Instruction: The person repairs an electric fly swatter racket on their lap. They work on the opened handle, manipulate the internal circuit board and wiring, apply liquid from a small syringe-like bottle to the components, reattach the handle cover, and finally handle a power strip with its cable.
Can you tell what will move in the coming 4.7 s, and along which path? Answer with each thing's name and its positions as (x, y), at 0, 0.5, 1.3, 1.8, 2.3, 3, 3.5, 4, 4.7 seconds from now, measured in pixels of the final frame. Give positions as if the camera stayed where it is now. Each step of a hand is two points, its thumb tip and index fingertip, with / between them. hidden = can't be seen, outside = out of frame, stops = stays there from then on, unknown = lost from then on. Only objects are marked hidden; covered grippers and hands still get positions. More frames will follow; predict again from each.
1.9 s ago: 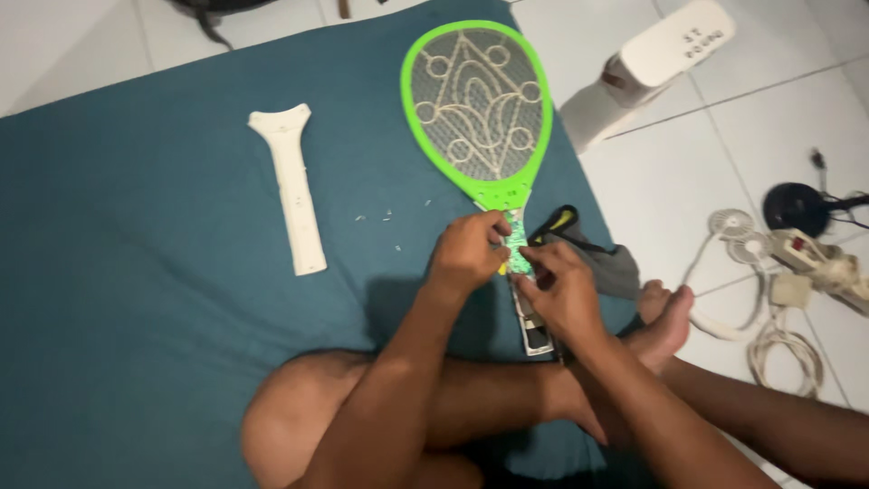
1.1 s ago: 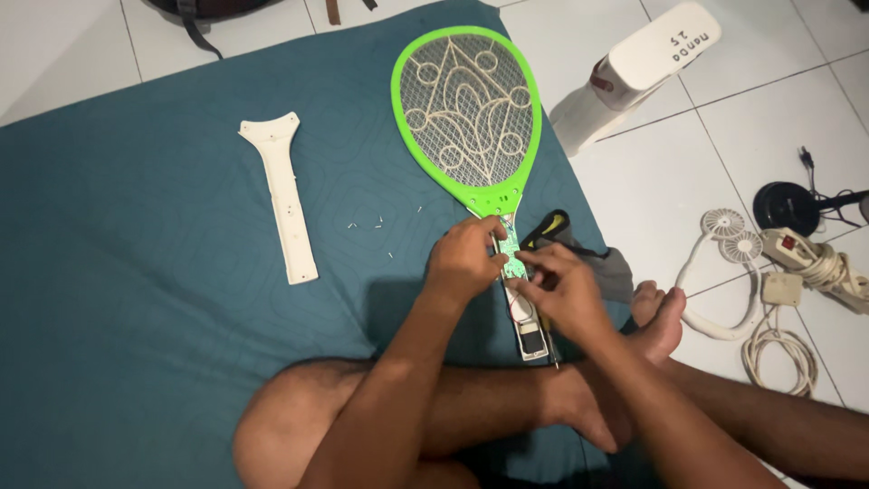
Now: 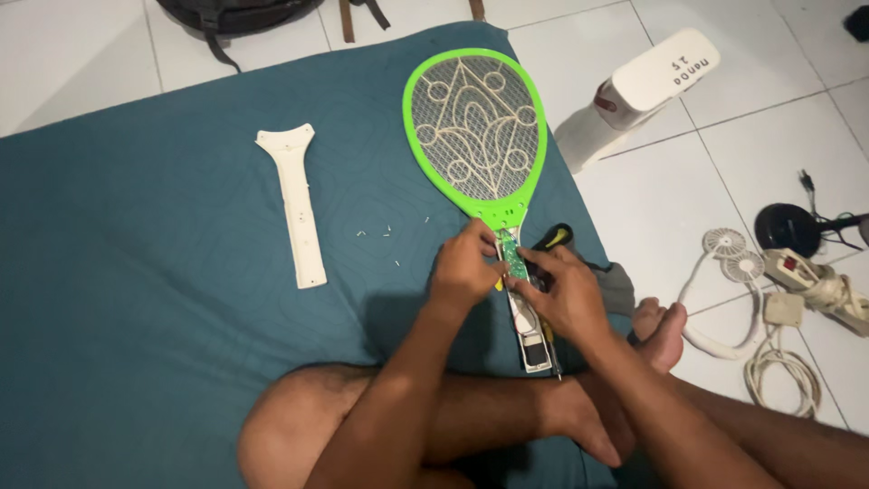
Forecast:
green electric fly swatter racket: (487, 178) (504, 172) (511, 174) (515, 172) (533, 166) (558, 178) (553, 183) stops
green circuit board: (512, 258) (526, 248) (534, 249) (537, 248) (551, 249) (561, 251) (567, 264) (566, 267) (559, 256)
left hand: (507, 264)/(491, 239) (515, 252)/(497, 223) (515, 254)/(527, 240) (520, 245)/(531, 234) (540, 248)/(519, 219) (556, 255)/(546, 228) (557, 275)/(551, 265) (557, 277)/(549, 253) (562, 282)/(542, 243)
right hand: (511, 285)/(520, 250) (539, 274)/(541, 248) (548, 268)/(549, 248) (549, 269)/(549, 249) (561, 274)/(560, 249) (565, 280)/(569, 255) (585, 277)/(577, 261) (579, 278)/(572, 261) (562, 288)/(567, 265)

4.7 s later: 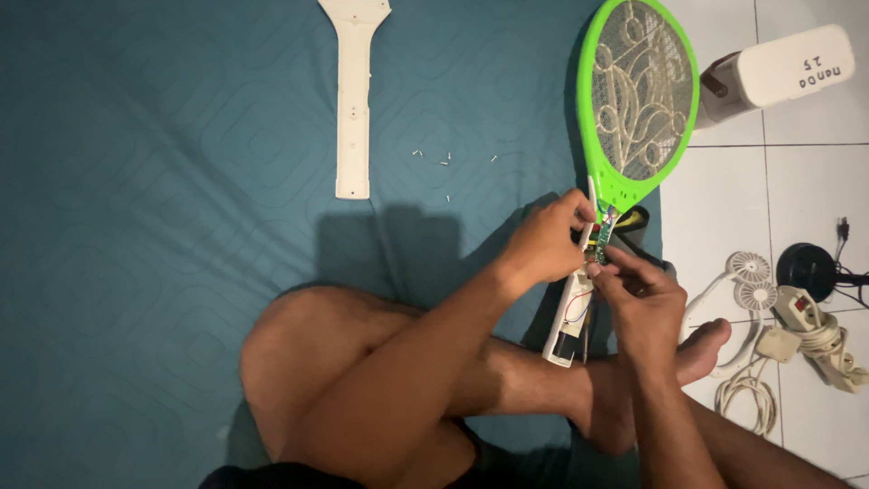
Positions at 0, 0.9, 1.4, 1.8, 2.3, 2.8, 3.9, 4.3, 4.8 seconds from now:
green electric fly swatter racket: (626, 159) (629, 160) (629, 161) (630, 160) (630, 161) (628, 161) (554, 123) stops
green circuit board: (603, 238) (604, 240) (604, 240) (604, 235) (601, 245) (598, 244) (548, 218) stops
left hand: (597, 265)/(588, 218) (589, 254)/(592, 220) (596, 257)/(593, 219) (602, 259)/(593, 222) (589, 244)/(594, 223) (593, 257)/(590, 221) (538, 215)/(522, 179) (537, 217)/(529, 191) (539, 212)/(535, 195)
right hand: (596, 271)/(607, 249) (604, 274)/(609, 249) (607, 270)/(611, 248) (605, 266)/(609, 248) (609, 271)/(611, 250) (602, 270)/(606, 249) (553, 237)/(554, 220) (555, 218)/(551, 210) (556, 217)/(549, 209)

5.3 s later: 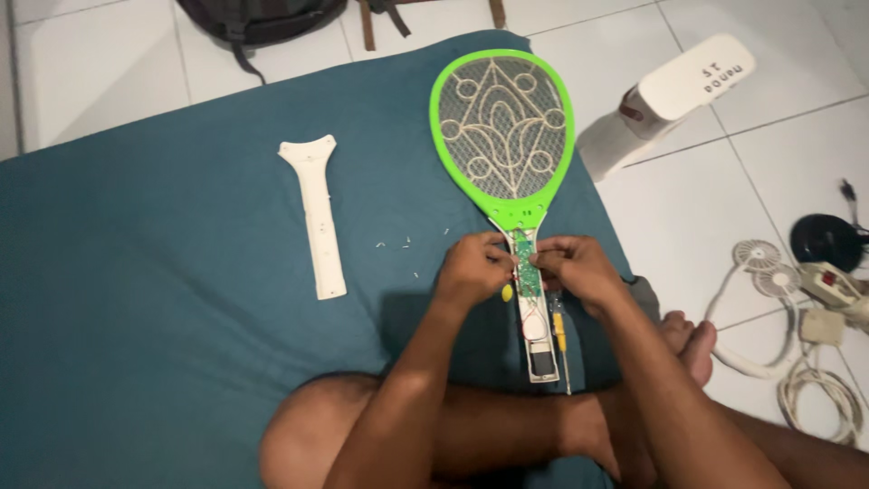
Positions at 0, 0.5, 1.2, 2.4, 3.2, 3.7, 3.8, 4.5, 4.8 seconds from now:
screwdriver with clear and yellow handle: (558, 323) (558, 323) (558, 323) (558, 323) (567, 315) (594, 275) (586, 276) (557, 283) (558, 280)
tiny silver screw: (445, 231) (477, 247) (522, 270) (521, 279) hidden hidden hidden hidden hidden
left hand: (510, 261)/(502, 245) (449, 234)/(451, 225) (511, 275)/(515, 268) (510, 285)/(511, 279) (510, 286)/(513, 277) (508, 283)/(516, 273) (511, 285)/(515, 273) (512, 281)/(517, 272) (521, 280)/(524, 263)
right hand: (534, 258)/(529, 255) (530, 256)/(528, 253) (529, 272)/(524, 250) (526, 273)/(522, 252) (546, 309)/(553, 273) (580, 272)/(598, 235) (573, 268)/(589, 235) (543, 277)/(555, 248) (518, 265)/(553, 248)

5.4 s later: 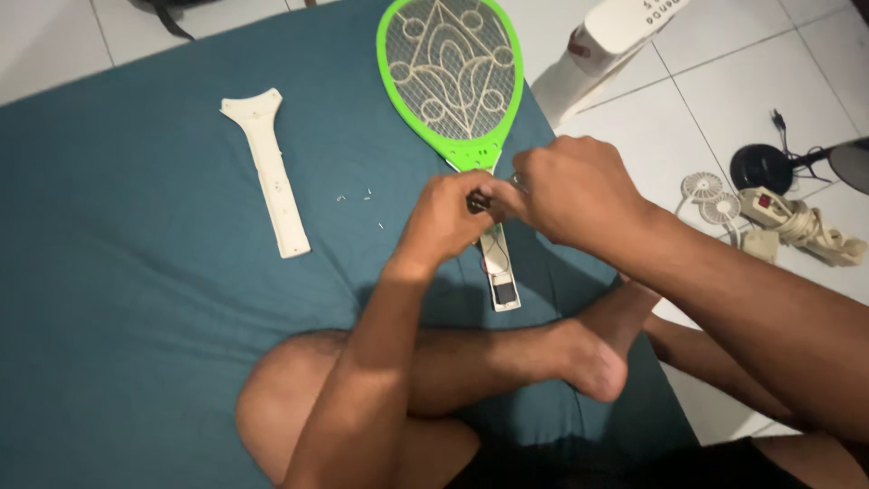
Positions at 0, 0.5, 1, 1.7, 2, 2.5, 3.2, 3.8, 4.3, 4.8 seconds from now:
screwdriver with clear and yellow handle: (516, 182) (506, 191) (507, 193) (501, 192) (518, 196) (541, 201) (572, 209) (502, 273) (514, 257) (507, 238)
left hand: (504, 211)/(494, 195) (503, 215)/(503, 201) (506, 218)/(509, 180) (501, 216)/(490, 198) (497, 227)/(495, 210) (481, 224)/(489, 197) (469, 263)/(463, 256) (469, 259)/(462, 253) (470, 258)/(467, 244) (475, 245)/(469, 240)
right hand: (499, 190)/(543, 187) (503, 206)/(507, 181) (493, 204)/(510, 178) (497, 213)/(503, 189) (489, 200)/(530, 208) (498, 196)/(535, 196) (573, 189)/(575, 195) (492, 296)/(484, 268) (496, 269)/(496, 250) (489, 241)/(500, 238)

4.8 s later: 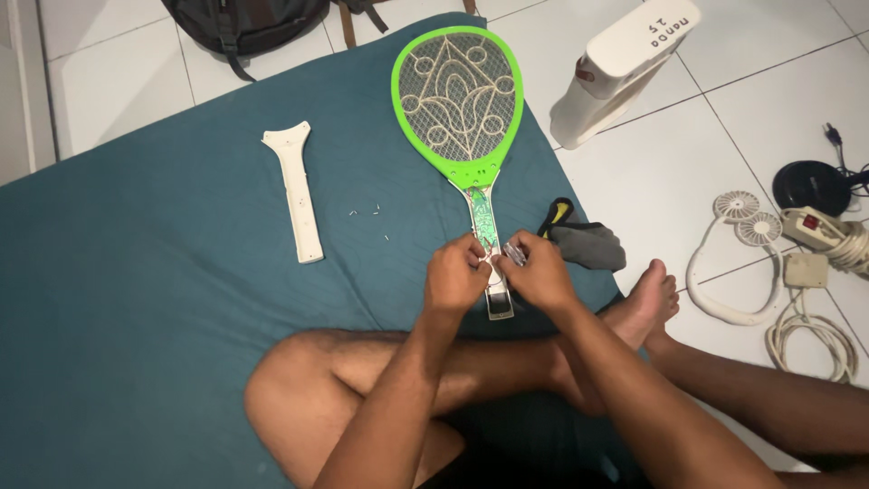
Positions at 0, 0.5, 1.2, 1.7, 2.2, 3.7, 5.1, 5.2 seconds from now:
left hand: (485, 260)/(480, 255) (484, 258)/(484, 252) (484, 253)/(479, 245) (479, 254)/(480, 246) (455, 252)/(457, 240) (466, 245)/(472, 241) (473, 242)/(473, 247) (475, 241)/(471, 248)

